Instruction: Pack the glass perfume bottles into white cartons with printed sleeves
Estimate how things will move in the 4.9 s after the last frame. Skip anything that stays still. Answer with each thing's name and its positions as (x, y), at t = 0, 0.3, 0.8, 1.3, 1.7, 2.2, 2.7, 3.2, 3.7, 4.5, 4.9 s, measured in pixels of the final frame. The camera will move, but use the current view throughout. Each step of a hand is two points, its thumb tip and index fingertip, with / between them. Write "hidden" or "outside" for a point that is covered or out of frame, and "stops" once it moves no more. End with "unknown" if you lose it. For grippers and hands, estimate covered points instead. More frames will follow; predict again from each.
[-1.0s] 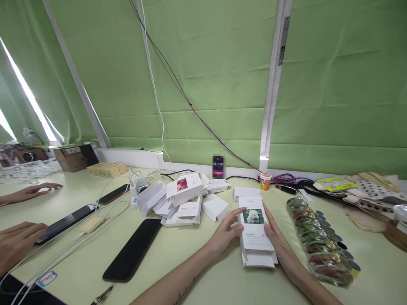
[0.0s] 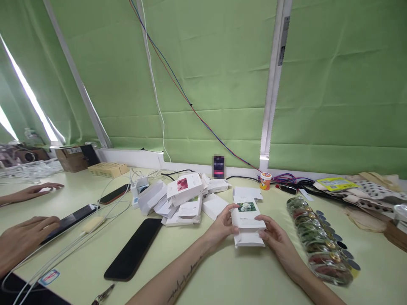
left hand: (241, 231)/(239, 207) (242, 241)/(239, 206) (244, 242)/(237, 206) (243, 237)/(235, 205) (245, 240)/(235, 208) (244, 234)/(235, 207) (244, 232)/(234, 206) (246, 237)/(235, 208) (246, 239)/(236, 209) (246, 239)/(236, 208) (249, 243)/(236, 210)
right hand: (260, 230)/(256, 220) (261, 228)/(255, 213) (263, 225)/(255, 210) (257, 236)/(254, 208) (259, 229)/(253, 210) (266, 224)/(258, 208) (262, 229)/(257, 210) (261, 226)/(259, 213) stops

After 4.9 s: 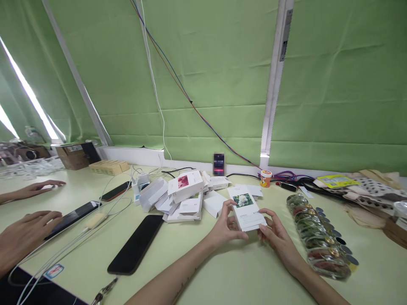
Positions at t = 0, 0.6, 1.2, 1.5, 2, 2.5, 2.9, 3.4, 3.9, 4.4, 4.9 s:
white carton with green flower print: (246, 209) (246, 210) (248, 211) (247, 211) (248, 211) (248, 210) (251, 212) (252, 211) (254, 210) (248, 219) (254, 223)
left hand: (249, 239)/(236, 207) (243, 232)/(235, 205) (243, 238)/(236, 207) (243, 239)/(236, 208) (247, 239)/(237, 208) (246, 235)/(238, 207) (252, 244)/(241, 210) (249, 233)/(242, 210) (251, 236)/(235, 198) (255, 242)/(236, 200) (258, 243)/(242, 206)
right hand: (262, 223)/(259, 212) (264, 227)/(258, 215) (262, 228)/(258, 218) (262, 228)/(258, 219) (262, 226)/(258, 218) (263, 225)/(259, 217) (260, 228)/(263, 217) (261, 227)/(264, 218) (270, 217)/(263, 208) (267, 223)/(264, 215) (257, 233)/(259, 222)

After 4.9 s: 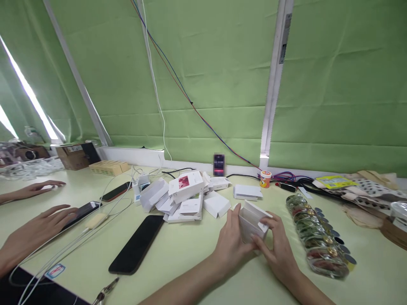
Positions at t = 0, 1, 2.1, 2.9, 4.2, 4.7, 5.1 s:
white carton with green flower print: (254, 223) (257, 228) (257, 223) (256, 227) (260, 228) (260, 224) (259, 225)
left hand: (257, 243)/(242, 206) (250, 234)/(248, 207) (247, 228)/(251, 208) (248, 217)/(250, 215) (234, 211)/(232, 194) (210, 211)/(223, 198) (213, 210)/(225, 199)
right hand: (257, 233)/(259, 222) (274, 223)/(267, 209) (264, 230)/(261, 211) (258, 226)/(265, 208) (265, 223)/(266, 204) (264, 224)/(276, 200) (261, 229)/(279, 199)

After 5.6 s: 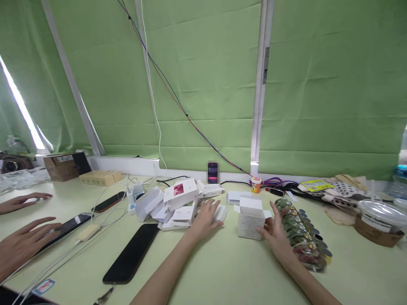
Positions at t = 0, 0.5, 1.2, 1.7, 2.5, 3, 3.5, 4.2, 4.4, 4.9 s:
plain white inner box liner: (219, 213) (220, 229) (213, 228) (235, 241) (229, 237) (229, 250) (231, 251) (238, 247) (242, 258) (238, 269)
left hand: (222, 222)/(220, 202) (222, 254)/(225, 216) (207, 230)/(228, 223) (227, 235)/(249, 233) (218, 222)/(244, 229) (227, 240)/(247, 243) (236, 224)/(249, 251) unknown
right hand: (258, 222)/(271, 202) (253, 225)/(265, 206) (258, 244)/(261, 229) (251, 248)/(247, 224) (256, 244)/(257, 225) (247, 292)/(239, 251) (233, 276)/(219, 266) (260, 257)/(248, 227) (266, 246)/(248, 226) (246, 276)/(230, 253)

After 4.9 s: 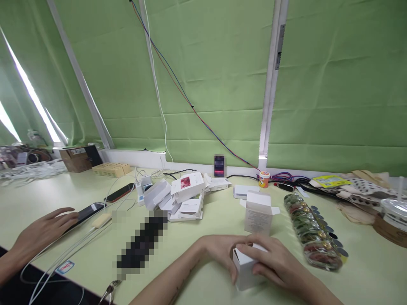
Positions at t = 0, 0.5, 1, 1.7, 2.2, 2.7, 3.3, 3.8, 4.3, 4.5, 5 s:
white carton with green flower print: (258, 215) (253, 202) (259, 226) (261, 227) (259, 226) (258, 226) (256, 226) (255, 226) (250, 222) stops
plain white inner box liner: (249, 266) (267, 220) (265, 202) (263, 205) (259, 208) (257, 217) (255, 213) (255, 212) hidden hidden hidden
left hand: (237, 296)/(261, 262) (256, 233)/(241, 200) (249, 235)/(243, 201) (249, 234)/(249, 208) (250, 234)/(248, 209) (249, 235)/(250, 209) (245, 235)/(249, 217) (246, 232)/(248, 213) (241, 228)/(238, 203) (237, 226)/(229, 203) (282, 292)/(292, 282)
right hand: (254, 270)/(238, 247) (283, 211)/(273, 194) (275, 194)/(268, 182) (266, 200)/(256, 190) (268, 210)/(259, 201) (271, 231)/(258, 224) (268, 218)/(265, 221) (268, 219)/(264, 223) (277, 220)/(276, 206) (320, 215)/(309, 210) (331, 258)/(329, 246)

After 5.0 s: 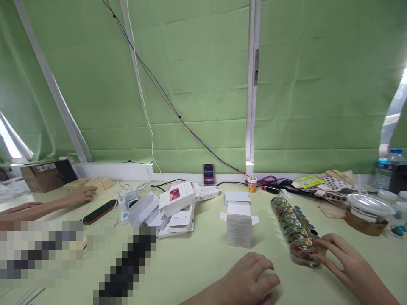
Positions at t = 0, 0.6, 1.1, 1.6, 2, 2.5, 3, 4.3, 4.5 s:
white carton with green flower print: (239, 229) (239, 229) (241, 225) (237, 222) stops
reddish glass perfume bottle: (305, 255) (285, 260) (297, 256) (296, 256) (302, 258) (321, 271) (313, 263) (317, 274) (315, 272)
olive-tinted glass perfume bottle: (301, 244) (301, 244) (301, 244) (301, 244) (301, 244) (301, 244) (301, 244) (307, 252) (306, 252)
green glass perfume bottle: (296, 236) (296, 236) (296, 236) (296, 236) (296, 236) (296, 236) (296, 236) (293, 224) (284, 229)
left hand: (276, 298)/(284, 286) (278, 283)/(278, 248) (253, 237)/(222, 213) (225, 217)/(242, 215) (237, 233)/(238, 218) (227, 223)/(216, 208) (294, 247)/(294, 233) (293, 237)/(289, 226) (280, 244)/(280, 236)
right hand: (316, 256)/(313, 244) (290, 267)/(288, 260) (312, 264)/(293, 254) (318, 263)/(293, 253) (321, 256)/(307, 252) (335, 269)/(324, 258) (326, 261)/(317, 251) (325, 272)/(311, 246) (322, 271)/(309, 245)

